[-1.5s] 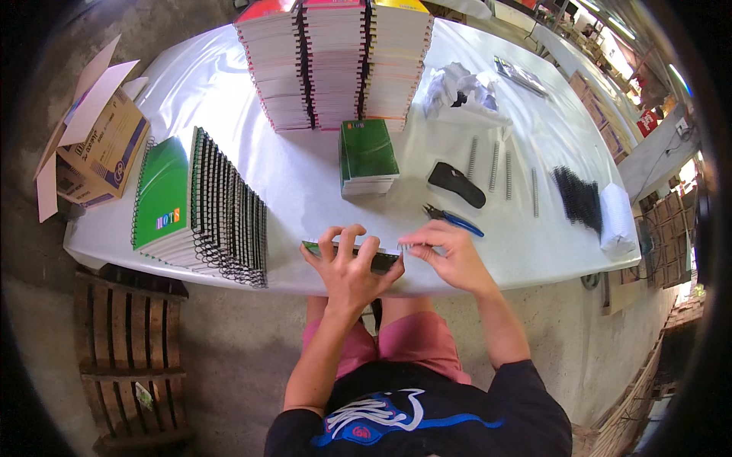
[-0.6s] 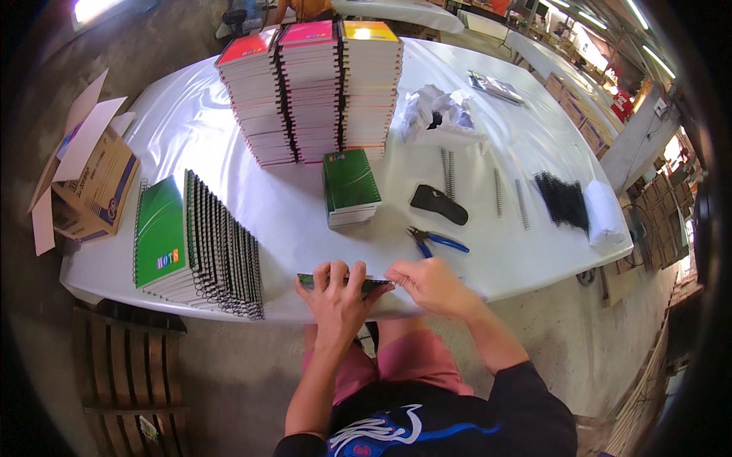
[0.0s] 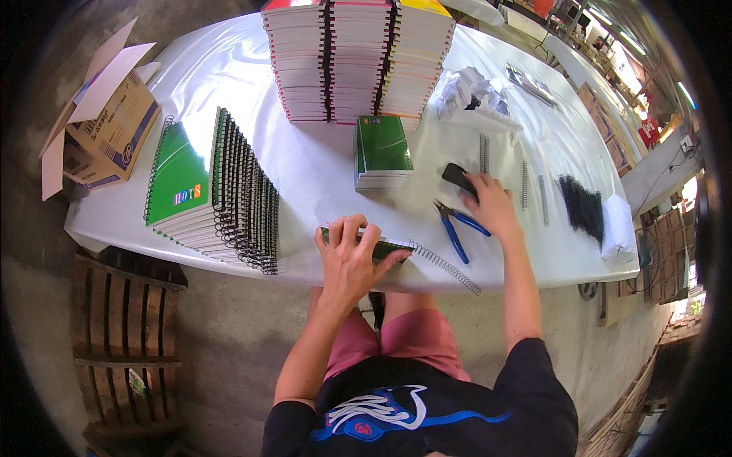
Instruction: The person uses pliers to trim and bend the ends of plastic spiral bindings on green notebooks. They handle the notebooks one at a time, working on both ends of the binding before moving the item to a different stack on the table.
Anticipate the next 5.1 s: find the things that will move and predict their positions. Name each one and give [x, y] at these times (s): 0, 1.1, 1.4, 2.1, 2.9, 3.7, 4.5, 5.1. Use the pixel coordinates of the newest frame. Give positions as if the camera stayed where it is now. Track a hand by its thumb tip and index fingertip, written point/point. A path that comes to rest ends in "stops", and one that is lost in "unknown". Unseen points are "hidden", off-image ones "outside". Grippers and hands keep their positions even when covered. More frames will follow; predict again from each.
green notebook: [368, 244] [381, 253] [383, 247] [382, 242] [364, 214] [374, 224] [211, 130] [156, 196]
blue-handled pliers: [455, 225] [455, 225] [455, 225] [455, 225] [401, 265] [436, 253] [479, 241] [479, 241]
black rubber pad: [462, 179] [425, 242] [371, 233] [471, 189] stops
black spiral coil: [444, 265] [417, 258] [402, 246] [390, 225] [370, 210] [377, 204] [174, 154] [190, 191]
left hand: [404, 256]/[375, 237] [398, 260]/[351, 226] [396, 252]/[342, 214] [359, 231]/[350, 223] [355, 237]/[344, 228] [337, 236]/[306, 222] [185, 256]/[123, 246] [166, 232]/[140, 203]
right hand: [466, 193]/[472, 177] [428, 244]/[412, 232] [402, 231]/[381, 219] [456, 227]/[468, 199] [394, 287]/[392, 252] [429, 266]/[432, 234] [281, 53]/[297, 6] [150, 158]/[104, 122]

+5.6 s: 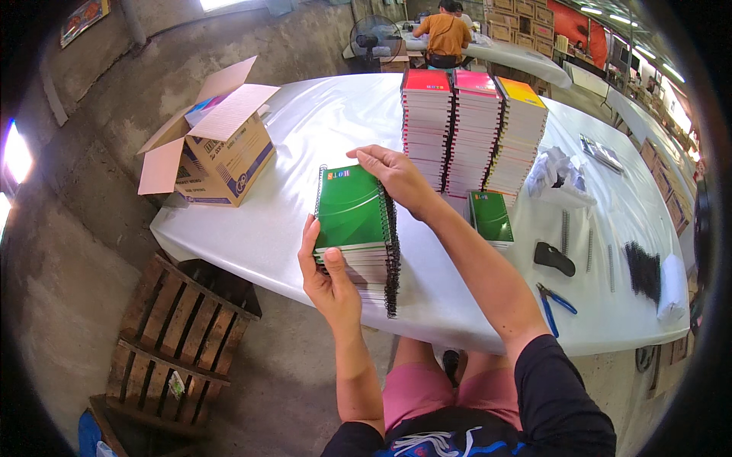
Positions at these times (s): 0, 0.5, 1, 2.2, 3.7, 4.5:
green notebook: [492, 216] [491, 217] [498, 213] [480, 306] [481, 304] [485, 312]
black rubber pad: [554, 258] [554, 258] [554, 258] [554, 258] [554, 258] [547, 315]
black spiral coil: [589, 250] [589, 250] [589, 250] [590, 248] [536, 304] [531, 316]
left hand: [330, 247]/[315, 223] [281, 348]/[242, 309] [491, 281]/[484, 253] [507, 308]/[491, 301] [507, 314]/[492, 297] [506, 322]/[483, 303]
right hand: [360, 156]/[349, 160] [502, 204]/[520, 195] [503, 222]/[515, 222] [593, 259]/[591, 232] [532, 303]/[530, 292] [536, 312]/[535, 300]

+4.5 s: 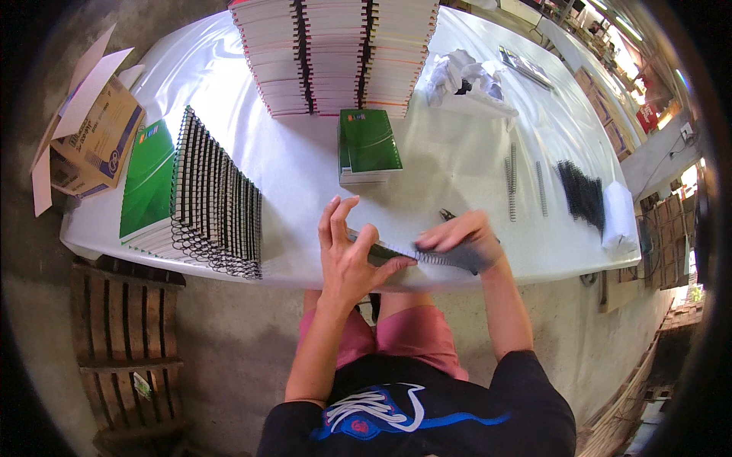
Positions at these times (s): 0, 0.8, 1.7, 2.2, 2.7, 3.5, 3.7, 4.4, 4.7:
green notebook: [375, 251] [378, 246] [385, 249] [376, 218] [369, 209] [343, 206] [340, 211] [123, 161] [153, 170]
blue-handled pliers: [448, 216] [448, 216] [448, 216] [461, 227] [396, 258] [444, 242] [456, 235] [475, 241] [475, 241]
black rubber pad: [455, 255] [447, 241] [407, 176] [447, 157] stops
black spiral coil: [432, 258] [425, 260] [393, 241] [383, 210] [373, 204] [335, 185] [325, 190] [93, 169] [124, 173]
left hand: [405, 262]/[369, 242] [405, 255]/[366, 228] [389, 241]/[342, 211] [362, 229]/[354, 216] [346, 237]/[345, 212] [307, 229]/[279, 212] [298, 246]/[279, 225] [115, 203]/[104, 200] [114, 221]/[136, 184]
right hand: [441, 249]/[436, 236] [438, 243]/[427, 231] [419, 188]/[405, 165] [453, 249]/[472, 219] [386, 286]/[386, 241] [437, 257]/[448, 225] [450, 247]/[464, 219] [159, 96]/[163, 77] [186, 111]/[186, 102]

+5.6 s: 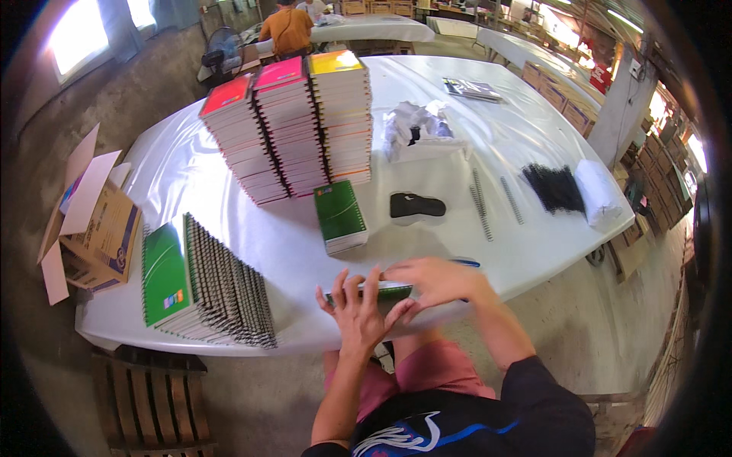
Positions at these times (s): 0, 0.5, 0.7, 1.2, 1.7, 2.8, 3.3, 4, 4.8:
green notebook: [366, 294] [361, 301] [359, 302] [363, 301] [365, 302] [375, 302] [384, 294] [387, 299] [373, 285]
blue-handled pliers: [463, 263] [463, 263] [463, 263] [463, 263] [463, 263] [463, 263] [463, 263] [463, 263] [431, 273]
black rubber pad: [416, 206] [416, 206] [416, 206] [416, 206] [416, 206] [413, 296] [392, 257] [355, 297] [408, 246]
black spiral coil: [480, 213] [479, 185] [469, 198] [411, 286] [414, 287] [431, 305] [407, 285] [396, 295] [371, 272]
left hand: [407, 301]/[373, 273] [397, 291]/[369, 293] [396, 295]/[368, 292] [399, 296]/[376, 287] [403, 298]/[374, 289] [395, 303]/[362, 295] [389, 296]/[340, 280] [391, 301]/[341, 281] [349, 290]/[301, 274]
right hand: [401, 309]/[386, 282] [480, 202]/[484, 195] [471, 206]/[465, 193] [410, 287]/[401, 285] [413, 288]/[403, 276] [413, 279]/[402, 278] [395, 271]/[381, 263] [373, 277]/[355, 271] [440, 287]/[442, 260]

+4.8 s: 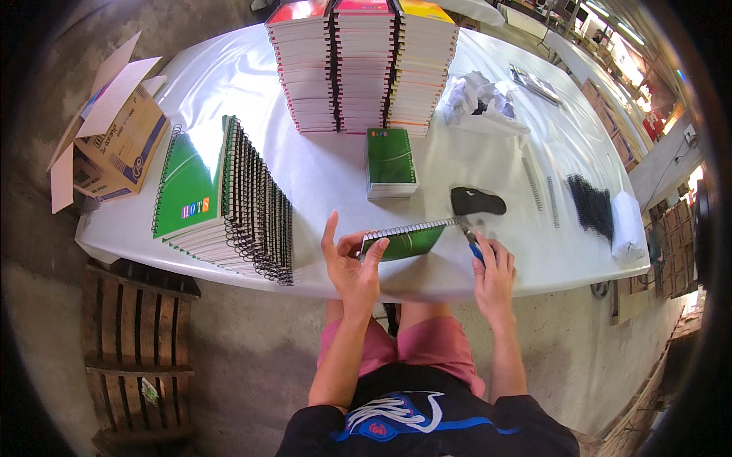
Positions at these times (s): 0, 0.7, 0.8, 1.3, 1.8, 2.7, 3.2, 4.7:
green notebook: [404, 242] [394, 232] [397, 225] [392, 228] [428, 247] [192, 174] [202, 165] [186, 175]
green notebook: [390, 157] [390, 157] [390, 157] [390, 157] [390, 157] [390, 157] [390, 157] [397, 248]
blue-handled pliers: [474, 244] [414, 269] [413, 273] [431, 279] hidden hidden [481, 253] [481, 253]
black spiral coil: [414, 227] [403, 224] [403, 218] [397, 213] [430, 229] [223, 178] [232, 158] [221, 161]
left hand: [384, 240]/[337, 212] [380, 246]/[312, 227] [381, 248]/[320, 230] [368, 242]/[307, 229] [361, 278]/[340, 247] [178, 237]/[162, 199] [175, 227]/[158, 200] [438, 254]/[414, 240]
right hand: [470, 263]/[479, 236] [409, 287]/[408, 254] [409, 290]/[406, 258] [427, 293]/[426, 262] [462, 236]/[468, 196] [219, 94]/[198, 73] [231, 82]/[222, 98] [530, 191]/[534, 171]

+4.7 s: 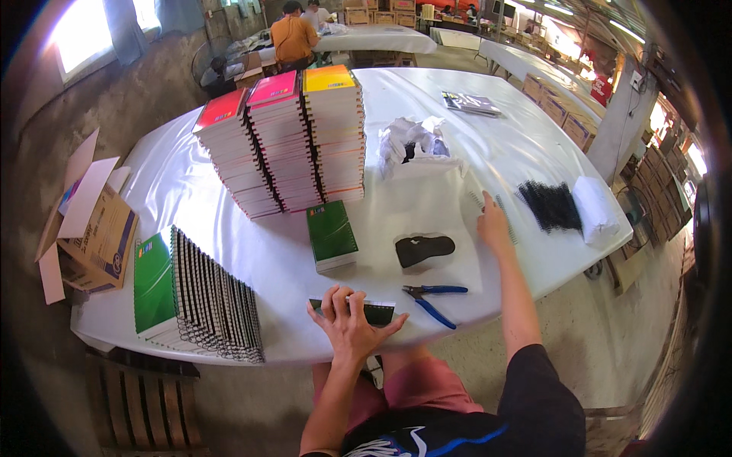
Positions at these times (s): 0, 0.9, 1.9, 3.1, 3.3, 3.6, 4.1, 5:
green notebook: [355, 311] [349, 312] [366, 309] [363, 305] [366, 304] [368, 310] [364, 307] [334, 290]
blue-handled pliers: [429, 299] [429, 299] [429, 299] [429, 299] [429, 299] [429, 299] [429, 299] [353, 350]
black rubber pad: [424, 249] [424, 249] [428, 260] [356, 287] [342, 289] [356, 283] [427, 236] [427, 236]
black spiral coil: [478, 198] [373, 308] [374, 320] [341, 311] [336, 312] [336, 318] [334, 306] [303, 315]
left hand: [392, 309]/[364, 303] [389, 308]/[359, 301] [386, 312]/[353, 301] [376, 309]/[319, 288] [379, 310]/[319, 289] [380, 313]/[319, 287] [335, 298]/[332, 302] [334, 319]/[323, 310]
right hand: [481, 216]/[480, 195] [399, 307]/[390, 302] [430, 269]/[421, 260] [379, 287]/[364, 278] [372, 288]/[353, 281] [360, 293]/[341, 287] [440, 279]/[444, 246] [371, 356]/[353, 337]

